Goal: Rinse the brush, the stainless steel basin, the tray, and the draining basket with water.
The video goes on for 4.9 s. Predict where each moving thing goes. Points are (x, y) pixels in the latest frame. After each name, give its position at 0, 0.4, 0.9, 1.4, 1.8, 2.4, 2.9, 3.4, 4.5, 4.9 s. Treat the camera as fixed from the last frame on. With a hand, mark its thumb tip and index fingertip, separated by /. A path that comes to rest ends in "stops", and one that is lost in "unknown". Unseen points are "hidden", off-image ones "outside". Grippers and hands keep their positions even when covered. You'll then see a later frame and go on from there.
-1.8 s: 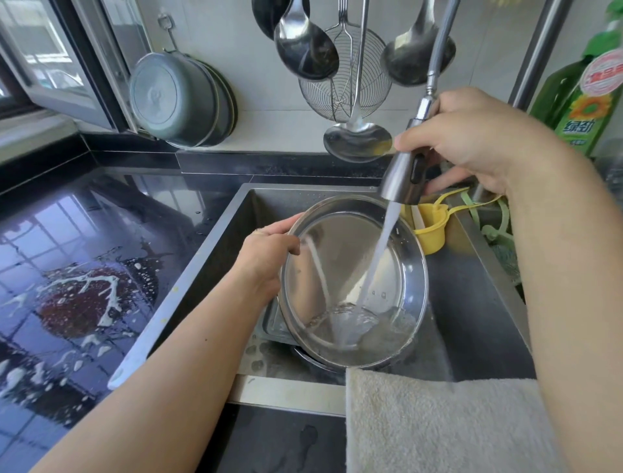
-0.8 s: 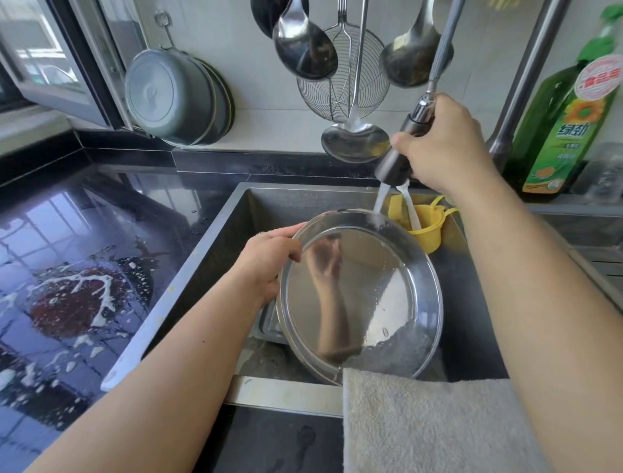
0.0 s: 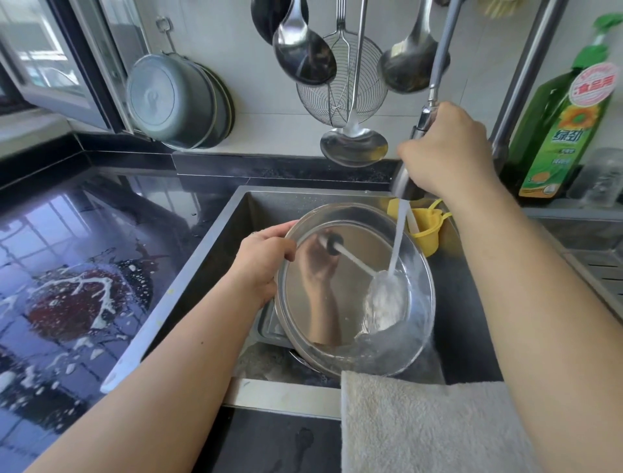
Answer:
round stainless steel basin: (355, 291) (357, 294) (342, 275) (327, 232) (285, 278) (335, 284) (367, 320) (364, 317) (323, 251) (309, 248)
pull-out faucet spray head: (413, 166) (382, 154) (369, 157) (438, 160) (405, 169) (368, 157) (434, 161) (429, 164) (375, 143) (407, 158)
left hand: (291, 266)/(311, 226) (292, 267)/(314, 232) (286, 250)/(295, 222) (277, 180)/(312, 167) (290, 201)/(302, 198) (315, 175)/(294, 171) (310, 367)/(341, 358) (311, 309)/(313, 313) (293, 188)/(302, 179) (239, 198)/(255, 197)
right hand: (411, 138)/(423, 126) (375, 130)/(391, 129) (365, 134)/(376, 131) (430, 143)/(441, 130) (397, 146)/(406, 141) (365, 130)/(371, 131) (422, 143)/(436, 130) (417, 143)/(432, 133) (370, 117)/(381, 108) (399, 134)/(404, 128)

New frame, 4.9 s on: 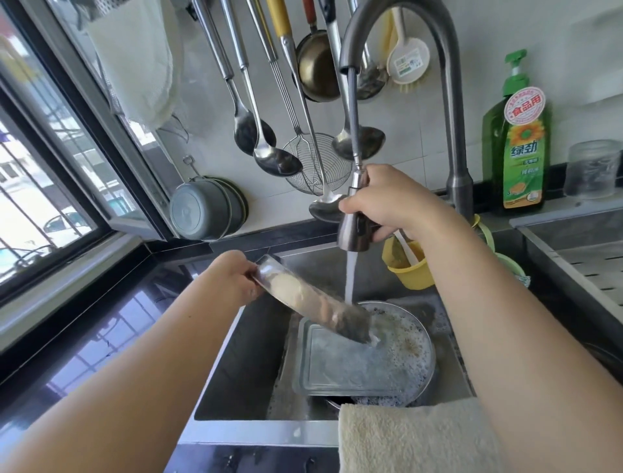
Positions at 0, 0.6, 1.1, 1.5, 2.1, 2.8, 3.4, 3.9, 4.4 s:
round stainless steel basin: (313, 300) (302, 294) (314, 316) (342, 319) (343, 331) (319, 320) (350, 310) (333, 329) (321, 291)
pull-out faucet spray head: (356, 219) (370, 218) (363, 219) (334, 220) (353, 208) (373, 217) (314, 214) (346, 204) (334, 221)
left hand: (250, 273)/(261, 270) (234, 314)/(234, 303) (241, 321)/(250, 313) (272, 292)/(283, 280) (303, 263)/(311, 280) (306, 358)/(312, 335) (290, 330)/(290, 335) (278, 328)/(278, 337) (282, 337)/(283, 345)
right hand: (344, 205)/(349, 199) (355, 206)/(364, 199) (349, 206)/(358, 200) (323, 206)/(328, 202) (341, 194)/(356, 184) (357, 208)/(363, 202) (306, 199)/(316, 196) (336, 186)/(354, 172) (320, 206)/(329, 204)

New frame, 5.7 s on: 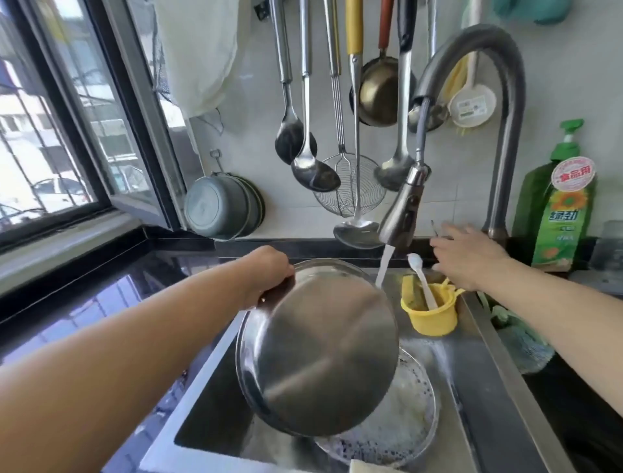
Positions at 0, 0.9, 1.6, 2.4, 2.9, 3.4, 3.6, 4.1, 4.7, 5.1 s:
round stainless steel basin: (318, 348) (459, 370) outside (536, 382) stops
clear gray rectangular tray: (385, 419) (385, 419) (385, 419) (350, 394) (336, 384) (336, 370) (320, 370) (318, 347) (341, 372) (339, 380)
pull-out faucet spray head: (403, 210) (403, 210) (403, 210) (403, 210) (403, 210) (403, 210) (403, 210) (413, 156) (360, 249) (392, 246)
thin metal faucet lever: (435, 232) (447, 232) (447, 232) (447, 232) (447, 232) (434, 241) (424, 246) (424, 246) hidden hidden
left hand: (282, 275)/(285, 283) (330, 301)/(344, 285) (588, 357)/(596, 371) unknown
right hand: (439, 271)/(439, 258) outside outside (425, 300)/(410, 291) (441, 297)/(436, 281) (451, 271)/(443, 247) (426, 217)/(432, 186) (395, 140)/(390, 146) (344, 241)/(357, 236) (370, 239)/(389, 233)

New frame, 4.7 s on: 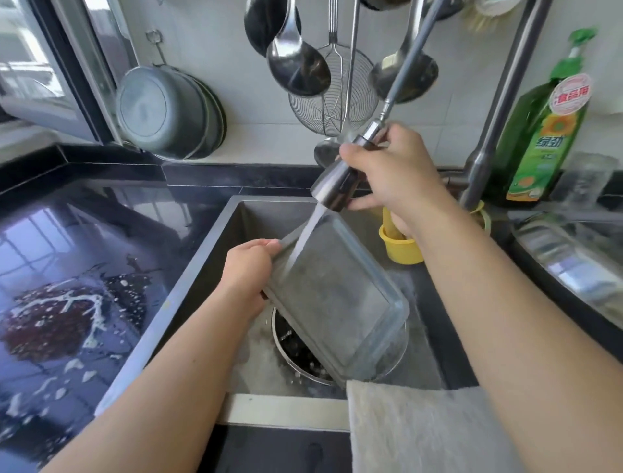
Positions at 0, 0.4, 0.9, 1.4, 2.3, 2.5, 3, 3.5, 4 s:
clear gray rectangular tray: (334, 297) (331, 305) (321, 284) (303, 288) (331, 257) (312, 268) (314, 297) (336, 290) (322, 276)
pull-out faucet spray head: (345, 174) (381, 172) (422, 186) (373, 182) (402, 182) (395, 181) (351, 167) (387, 167) (414, 181)
left hand: (280, 246)/(287, 246) (283, 234)/(286, 245) (272, 239)/(272, 244) (284, 235)/(286, 233) (284, 230)/(294, 220) (268, 235)/(294, 223) (276, 238)/(296, 230) (302, 257)/(298, 247) (290, 243)/(282, 240)
right hand: (342, 149)/(355, 147) (372, 149)/(393, 143) (409, 166)/(424, 148) (368, 161)/(377, 150) (392, 161)/(406, 150) (386, 160)/(396, 151) (349, 139)/(358, 136) (375, 144)/(395, 134) (402, 163)/(411, 149)

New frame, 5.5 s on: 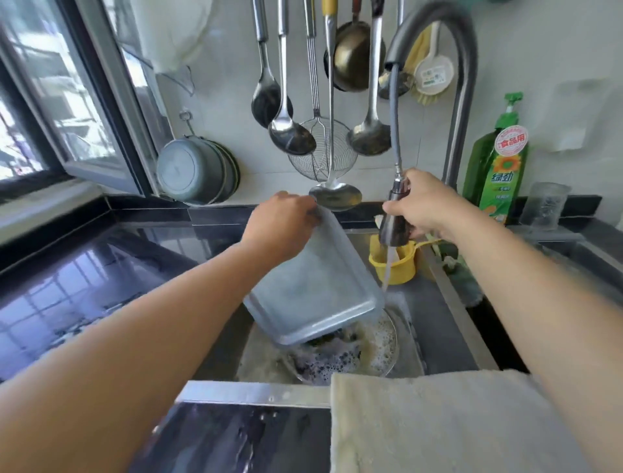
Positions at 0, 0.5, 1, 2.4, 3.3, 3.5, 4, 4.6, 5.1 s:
round stainless steel basin: (579, 268) (579, 268) (579, 268) outside outside outside (529, 264) stops
clear gray rectangular tray: (311, 278) (339, 314) (310, 287) (402, 280) (600, 329) (574, 339) (574, 339) (574, 339) hidden
black perforated strainer disc: (326, 356) (326, 356) (326, 356) (326, 356) (326, 356) (326, 356) (326, 356) (366, 326) (341, 246)
pull-out faucet spray head: (395, 217) (355, 206) (387, 210) (369, 114) stops
left hand: (315, 214)/(311, 215) (290, 265)/(296, 249) (281, 240)/(284, 238) (353, 263)/(368, 247) (536, 326)/(579, 295) (490, 316)/(526, 299) (310, 332)/(299, 319) (336, 338)/(323, 322) (289, 264)/(295, 261)
right hand: (383, 205)/(391, 193) (348, 200)/(358, 189) (393, 226)/(382, 207) (554, 302)/(558, 256) outside (579, 326)/(596, 287) (380, 272)/(375, 268) (384, 273)/(376, 275) (399, 212)/(413, 197)

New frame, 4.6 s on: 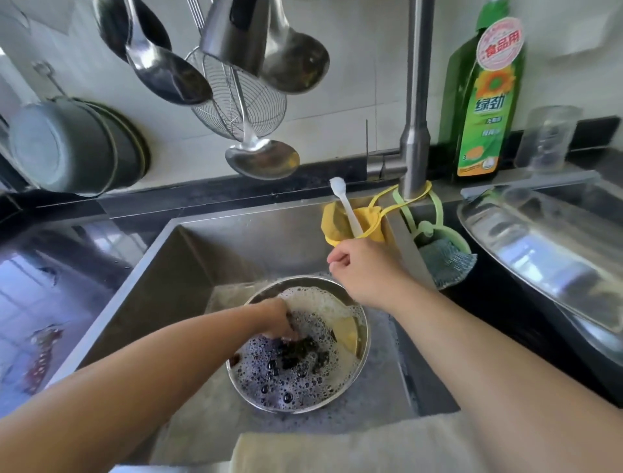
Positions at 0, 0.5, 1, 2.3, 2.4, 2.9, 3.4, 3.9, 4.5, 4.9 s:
black perforated strainer disc: (290, 356) (220, 281) (206, 300) (245, 297) (262, 296) (231, 312) (232, 311) (244, 286) (253, 297) (238, 311)
pull-out faucet spray head: (238, 24) (238, 24) (238, 24) (285, 198) (252, 195) (320, 187) (290, 184) (290, 194) (265, 193) (284, 188)
thin metal faucet lever: (367, 144) (365, 133) (327, 152) stops
left hand: (296, 338)/(282, 318) (203, 263)/(214, 259) (197, 284)/(211, 283) (223, 302)/(237, 278) (239, 306)/(253, 277) (216, 296)/(225, 294) (221, 290)/(218, 284) (226, 283)/(235, 262) (229, 285)/(243, 271) (218, 276)/(230, 265)
right hand: (336, 258)/(328, 261) (350, 173)/(369, 148) outside (246, 209)/(273, 172) (212, 206)/(247, 165) (288, 197)/(315, 157) (260, 189)/(294, 160) (259, 209)/(282, 171) (240, 208)/(259, 169) (258, 208)/(285, 168)

